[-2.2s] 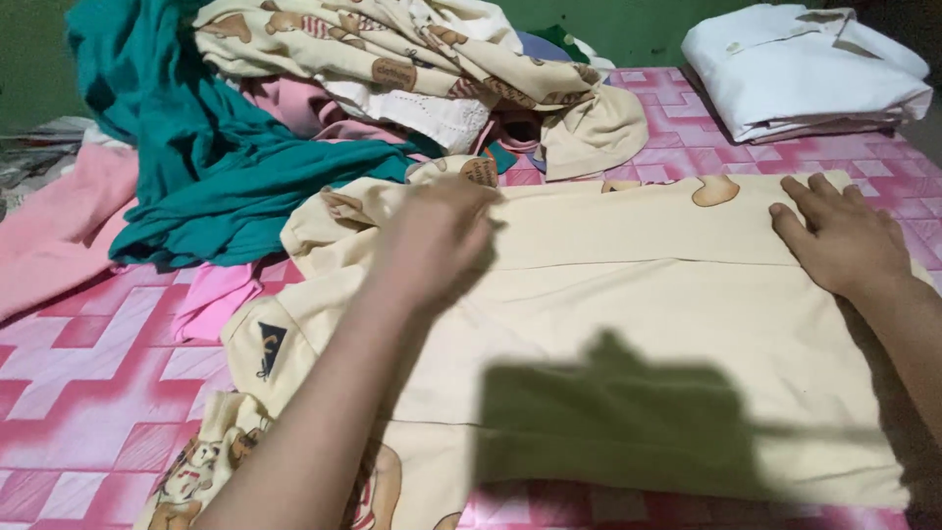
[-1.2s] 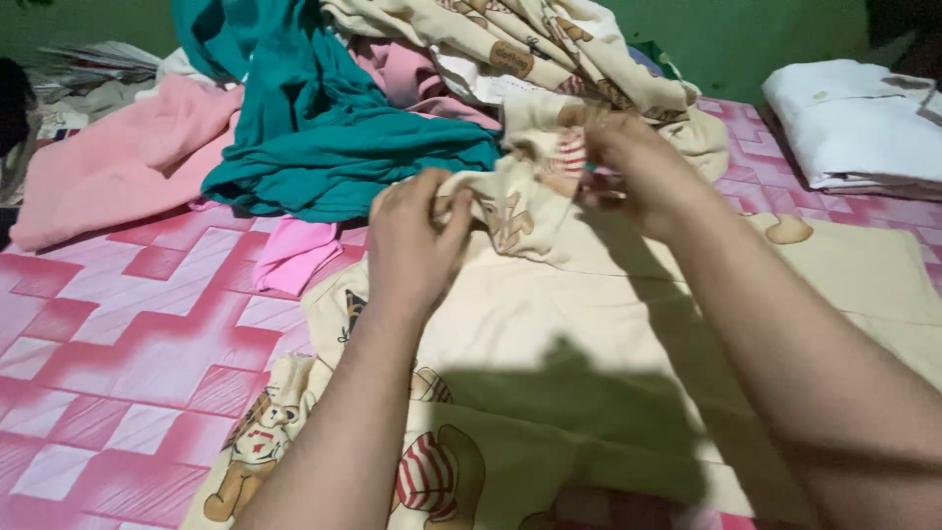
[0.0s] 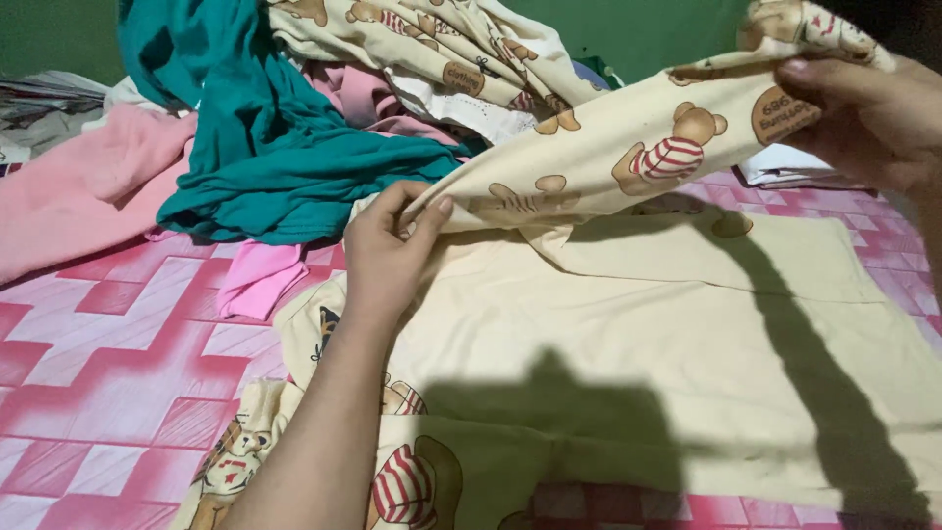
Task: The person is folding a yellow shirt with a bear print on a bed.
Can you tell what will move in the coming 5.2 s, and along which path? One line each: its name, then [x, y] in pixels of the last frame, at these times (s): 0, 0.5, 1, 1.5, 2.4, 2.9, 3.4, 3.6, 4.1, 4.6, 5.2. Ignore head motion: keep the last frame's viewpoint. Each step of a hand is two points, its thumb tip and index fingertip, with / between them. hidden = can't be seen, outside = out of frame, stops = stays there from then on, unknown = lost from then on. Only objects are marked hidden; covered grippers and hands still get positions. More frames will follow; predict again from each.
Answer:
left hand: [452, 207]/[442, 206] [453, 205]/[450, 210] [445, 198]/[441, 200] [442, 192]/[443, 191] [434, 228]/[456, 221] [450, 229]/[461, 210] [482, 256]/[492, 235] [483, 259]/[493, 236] [479, 263]/[490, 239] [482, 256]/[494, 230] [481, 259]/[495, 232]
right hand: [790, 64]/[763, 48] [792, 104]/[780, 125] [769, 143]/[759, 146] [793, 104]/[770, 85] [730, 216]/[754, 219] [720, 231]/[747, 208] [527, 251]/[528, 207] [541, 253]/[538, 212] [695, 250]/[696, 215] [526, 245]/[525, 204] [674, 235]/[669, 204]

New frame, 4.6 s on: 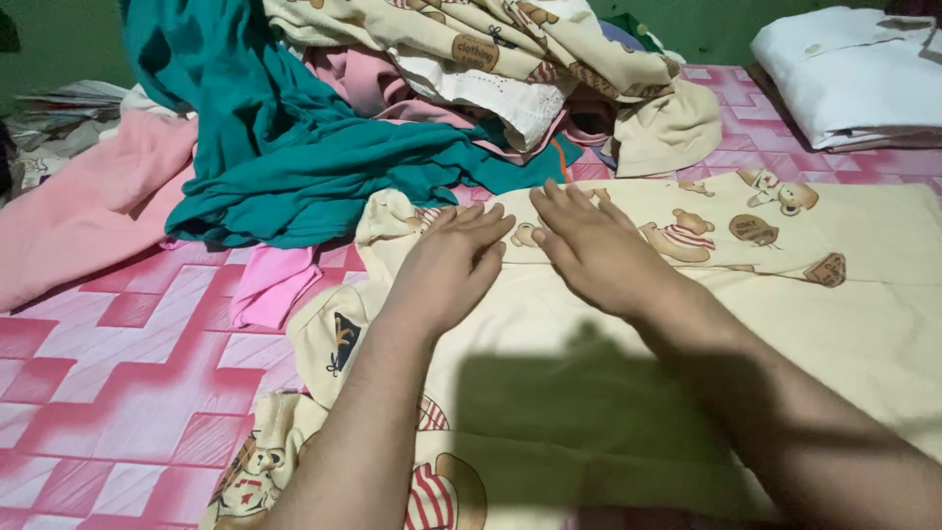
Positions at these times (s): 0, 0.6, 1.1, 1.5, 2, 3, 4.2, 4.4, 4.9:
yellow bear-print shirt: [603, 339] [603, 339] [603, 339] [603, 339] [603, 339] [635, 334] [621, 273] [627, 275] [627, 279]
left hand: [498, 246]/[510, 218] [498, 248]/[512, 220] [498, 259]/[509, 223] [453, 280]/[463, 233] [456, 382]/[466, 324] [493, 511]/[446, 445] [458, 249]/[435, 242] [459, 255]/[451, 240] [460, 266]/[444, 242]
right hand: [545, 232]/[543, 189] [707, 215]/[702, 182] [756, 229]/[748, 200] [809, 296]/[802, 253] [885, 408]/[879, 356] outside [886, 267]/[931, 259] [929, 263]/outside outside

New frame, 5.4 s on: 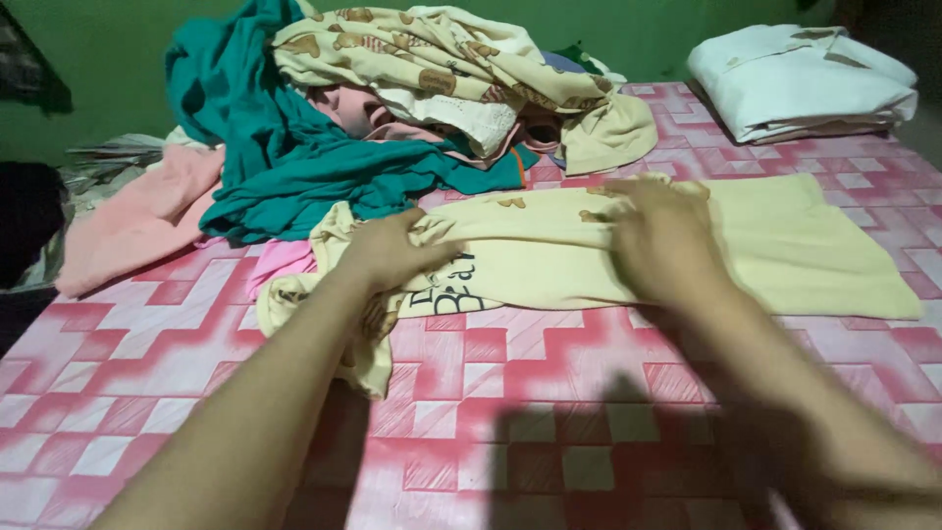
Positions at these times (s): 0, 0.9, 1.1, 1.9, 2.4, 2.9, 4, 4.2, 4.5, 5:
yellow bear-print shirt: [581, 253] [590, 248] [593, 251] [610, 249] [610, 249] [610, 249] [610, 249] [614, 249] [606, 242] [570, 230]
left hand: [457, 252]/[423, 216] [474, 288]/[432, 224] [474, 290]/[433, 223] [587, 328]/[572, 263] [576, 313]/[548, 267] [579, 318]/[551, 265] [424, 339]/[391, 237] [370, 300]/[347, 259] [326, 215]/[312, 210] [322, 150]/[339, 157]
right hand: [625, 217]/[614, 189] [737, 236]/[742, 203] [771, 234]/[784, 200] [621, 300]/[622, 242] [771, 275]/[796, 231] [705, 296]/[687, 253] [778, 269]/[801, 228] [780, 267]/[802, 231] [786, 261]/[801, 238] [512, 253]/[512, 208]

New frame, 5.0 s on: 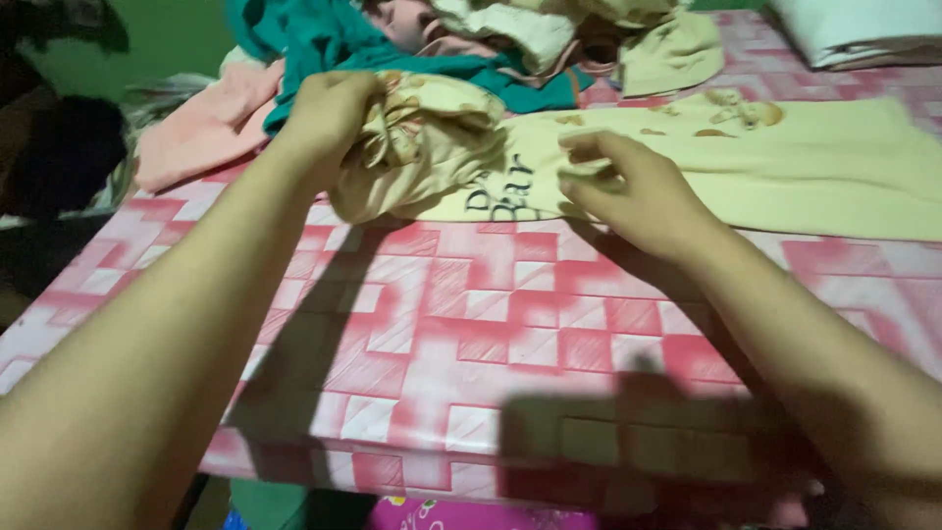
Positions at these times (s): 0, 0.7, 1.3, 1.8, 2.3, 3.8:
yellow bear-print shirt: [633, 169] [587, 163] [592, 168] [606, 179] [612, 176] [615, 189]
left hand: [382, 82]/[396, 91] [418, 170]/[414, 110] [452, 76]/[459, 37] [419, 125]/[418, 122] [371, 116]/[375, 119] [399, 158]/[397, 169]
right hand: [572, 189]/[573, 145] outside/[543, 22] [472, 4]/[448, 41] unknown

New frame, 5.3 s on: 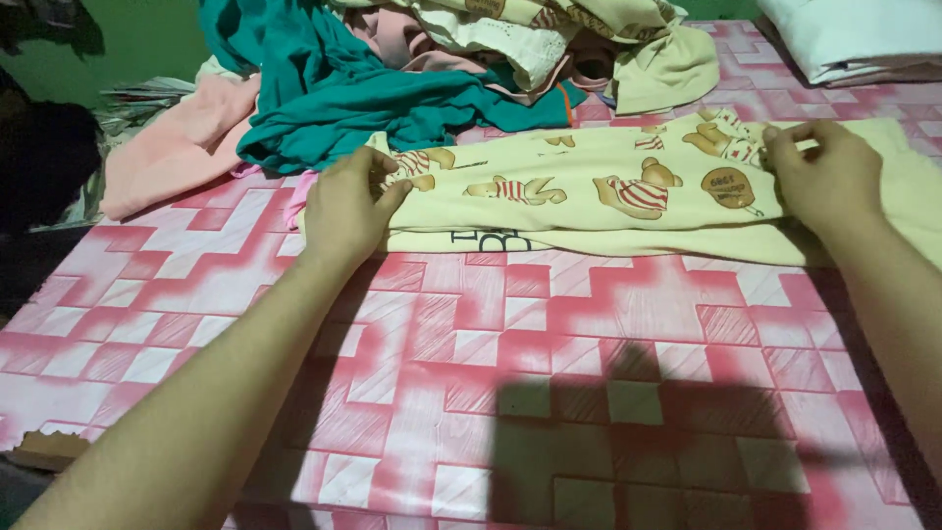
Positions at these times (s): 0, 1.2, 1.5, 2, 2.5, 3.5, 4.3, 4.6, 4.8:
yellow bear-print shirt: [618, 191] [642, 215] [642, 215] [642, 215] [642, 215] [641, 231] [776, 217] stops
left hand: [409, 184]/[388, 171] [542, 229]/[516, 170] [516, 250]/[477, 179] [516, 278]/[474, 200] [382, 204]/[326, 168] [391, 142]/[397, 157] [654, 78]/[663, 92] [533, 161]/[509, 190] [577, 147]/[552, 180]
right hand: [761, 144]/[785, 151] [619, 196]/[622, 158] [703, 195]/[711, 154] [712, 220]/[723, 173] [691, 213]/[719, 164] [396, 300]/[486, 181] [657, 201]/[621, 184] [667, 204]/[626, 186] [667, 201]/[622, 182]

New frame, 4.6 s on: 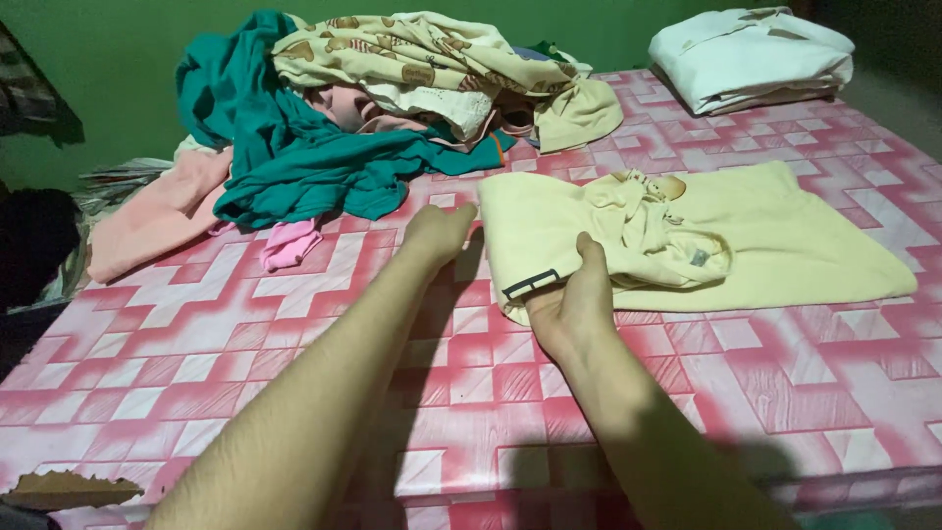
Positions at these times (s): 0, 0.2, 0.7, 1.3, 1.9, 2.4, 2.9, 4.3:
yellow bear-print shirt: [684, 243] [686, 242] [579, 226] [588, 266] [598, 262] [594, 265] [586, 264] [587, 262]
left hand: [472, 207]/[456, 234] [505, 193]/[491, 222] [449, 234]/[458, 246] [511, 262]/[490, 290] [544, 221]/[524, 228] [528, 224]/[509, 216] [520, 218]/[491, 229] [505, 212]/[484, 205]
right hand: [583, 237]/[550, 223] [582, 234]/[546, 220] [539, 226]/[496, 231] [606, 276]/[577, 291] [626, 246]/[628, 219] [628, 254]/[619, 247] [634, 245]/[632, 233] [643, 262]/[677, 214]

